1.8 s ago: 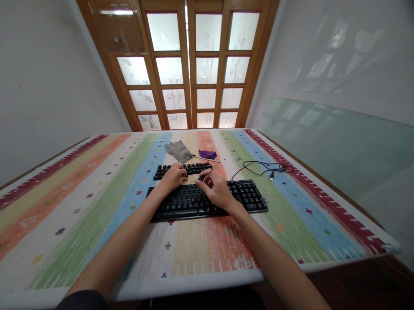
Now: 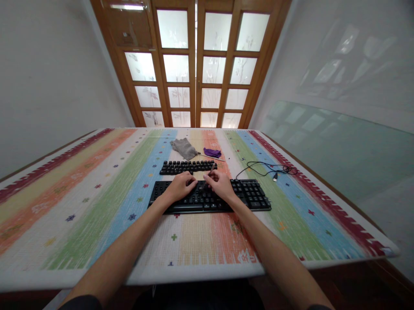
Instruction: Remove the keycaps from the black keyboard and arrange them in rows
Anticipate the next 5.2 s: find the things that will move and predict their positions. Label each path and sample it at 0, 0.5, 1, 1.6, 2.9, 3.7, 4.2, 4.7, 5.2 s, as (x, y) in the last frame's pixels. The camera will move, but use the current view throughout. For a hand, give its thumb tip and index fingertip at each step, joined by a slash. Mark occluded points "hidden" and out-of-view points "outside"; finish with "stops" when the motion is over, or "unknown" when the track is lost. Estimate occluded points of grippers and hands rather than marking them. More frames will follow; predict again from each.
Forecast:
slim dark metal prying tool: (211, 173) (216, 169) (215, 172) (217, 170) (217, 170) (208, 176) (221, 166) stops
small black keycap: hidden (201, 182) (198, 182) (196, 174) hidden hidden hidden hidden hidden
left hand: (197, 182)/(196, 186) (201, 186)/(201, 182) (198, 187)/(198, 186) (196, 176)/(198, 176) (194, 173)/(195, 175) (192, 172)/(193, 174) (200, 185)/(204, 178) (208, 181)/(208, 176) (207, 182)/(205, 180)
right hand: (203, 176)/(207, 180) (207, 175)/(209, 174) (206, 178)/(207, 177) (208, 174)/(209, 174) (209, 180)/(211, 181) (201, 187)/(204, 189) (211, 172)/(211, 173) stops

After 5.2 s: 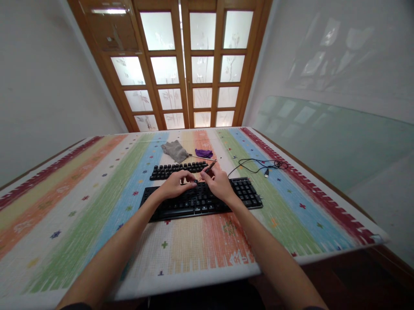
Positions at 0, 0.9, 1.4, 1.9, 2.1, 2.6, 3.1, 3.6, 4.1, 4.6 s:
slim dark metal prying tool: (210, 166) (216, 163) (214, 163) (214, 163) (213, 163) (212, 163) (211, 165) (209, 176) (209, 176) (206, 178)
small black keycap: (196, 182) (192, 175) (192, 174) (191, 175) (191, 175) (192, 175) (189, 175) stops
left hand: (196, 184)/(194, 182) (193, 178)/(193, 178) (193, 177)/(193, 178) (192, 177)/(194, 177) (192, 177)/(194, 176) (192, 177)/(194, 177) (190, 178)/(194, 173) (192, 189)/(193, 188) (192, 193)/(194, 192) (193, 193)/(194, 192)
right hand: (201, 173)/(202, 174) (207, 166)/(207, 168) (204, 168)/(205, 168) (204, 169)/(205, 169) (204, 169)/(205, 169) (202, 170)/(204, 170) (201, 173)/(202, 173) (200, 188)/(204, 188) (201, 186)/(204, 188) (198, 190)/(201, 190)

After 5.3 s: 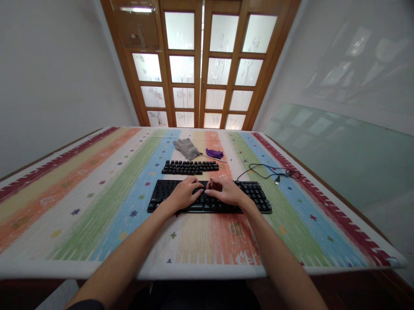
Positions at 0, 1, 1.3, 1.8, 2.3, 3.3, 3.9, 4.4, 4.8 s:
slim dark metal prying tool: (211, 183) (219, 170) (220, 170) (232, 164) (230, 166) (212, 186) (220, 171) (226, 170) (226, 170)
small black keycap: hidden (206, 183) (206, 183) (204, 175) (204, 172) (203, 171) hidden hidden hidden
left hand: (202, 191)/(203, 190) (206, 187)/(206, 177) (204, 185)/(205, 181) (204, 177)/(205, 176) (205, 174)/(207, 175) (203, 175)/(204, 173) (203, 174)/(203, 174) (204, 175)/(207, 172) (215, 178)/(217, 170)
right hand: (204, 192)/(208, 193) (212, 177)/(210, 176) (212, 176)/(211, 176) (221, 166)/(221, 168) (219, 173)/(220, 177) (208, 197)/(212, 196) (212, 178)/(216, 182) (217, 172)/(217, 172) (220, 173)/(217, 171)

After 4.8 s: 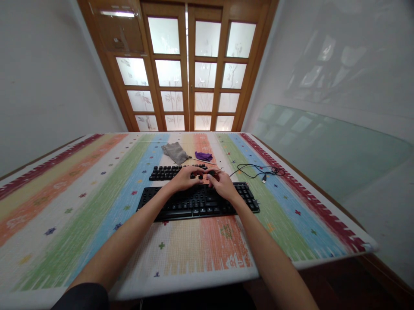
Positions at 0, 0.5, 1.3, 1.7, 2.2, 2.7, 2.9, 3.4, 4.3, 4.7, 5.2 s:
slim dark metal prying tool: (214, 173) (215, 172) (220, 168) (222, 167) (221, 167) (221, 167) (221, 167) (221, 168) (214, 193) (213, 196) (212, 197)
left hand: (204, 182)/(206, 173) (202, 179)/(204, 179) (198, 177)/(199, 178) (198, 177)/(199, 176) (198, 177)/(200, 177) (198, 176)/(200, 177) (198, 177)/(201, 178) (199, 177)/(201, 175) (212, 204)/(210, 201) (212, 201)/(210, 202) (211, 199)/(210, 204)
right hand: (207, 176)/(205, 174) (209, 175)/(207, 175) (213, 171)/(211, 171) (213, 170)/(212, 170) (213, 170)/(212, 171) (213, 170)/(211, 171) (213, 171)/(211, 171) (213, 171)/(211, 171) (216, 199)/(216, 200) stops

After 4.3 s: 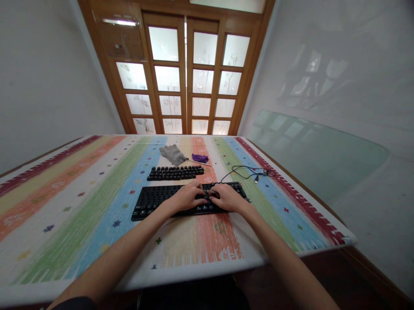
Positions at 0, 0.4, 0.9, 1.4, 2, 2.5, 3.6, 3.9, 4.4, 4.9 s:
slim dark metal prying tool: (209, 192) (208, 195) (208, 196) (209, 196) (208, 193) (205, 187) (203, 168) (202, 167) (203, 169) (172, 183)
wide black keycap: hidden hidden (208, 187) (208, 187) (207, 188) (205, 186) (205, 172) (204, 172) (203, 171) (199, 177)
left hand: (207, 202)/(206, 199) (207, 199)/(205, 200) (207, 198)/(205, 202) (210, 199)/(207, 201) (205, 195)/(205, 198) (199, 188)/(199, 188) (188, 190)/(189, 191) (188, 190)/(188, 190) (186, 190)/(189, 186) (173, 206)/(175, 208)
right hand: (211, 198)/(211, 198) (210, 201)/(210, 197) (211, 198)/(210, 198) (213, 198)/(210, 197) (214, 196)/(210, 194) (203, 189)/(202, 187) (204, 178)/(203, 175) (202, 177)/(201, 174) (199, 175)/(200, 173) (171, 188)/(170, 188)

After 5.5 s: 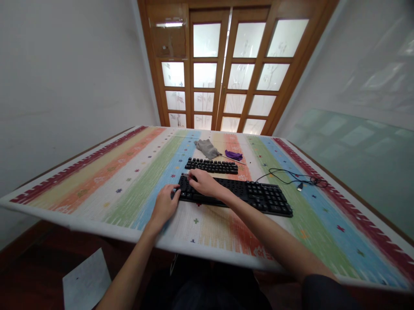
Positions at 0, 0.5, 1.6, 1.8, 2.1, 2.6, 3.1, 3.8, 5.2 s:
slim dark metal prying tool: (187, 176) (180, 187) (180, 191) (180, 190) (177, 191) (185, 185) (182, 205) (194, 174) (202, 163)
wide black keycap: hidden hidden hidden hidden (178, 197) (183, 207) (185, 194) (186, 176) (184, 168)
left hand: (179, 190)/(180, 187) (180, 191)/(180, 189) (176, 193)/(179, 191) (177, 192)/(179, 190) (173, 194)/(177, 192) (175, 184)/(178, 185) (176, 186)/(178, 186) (189, 181)/(191, 174) (183, 171)/(185, 169)
right hand: (190, 180)/(188, 182) (182, 192)/(184, 190) (184, 196)/(184, 188) (184, 196)/(184, 187) (183, 195)/(180, 188) (186, 188)/(183, 187) (184, 207)/(183, 205) (191, 176)/(191, 182) (200, 168)/(200, 170)

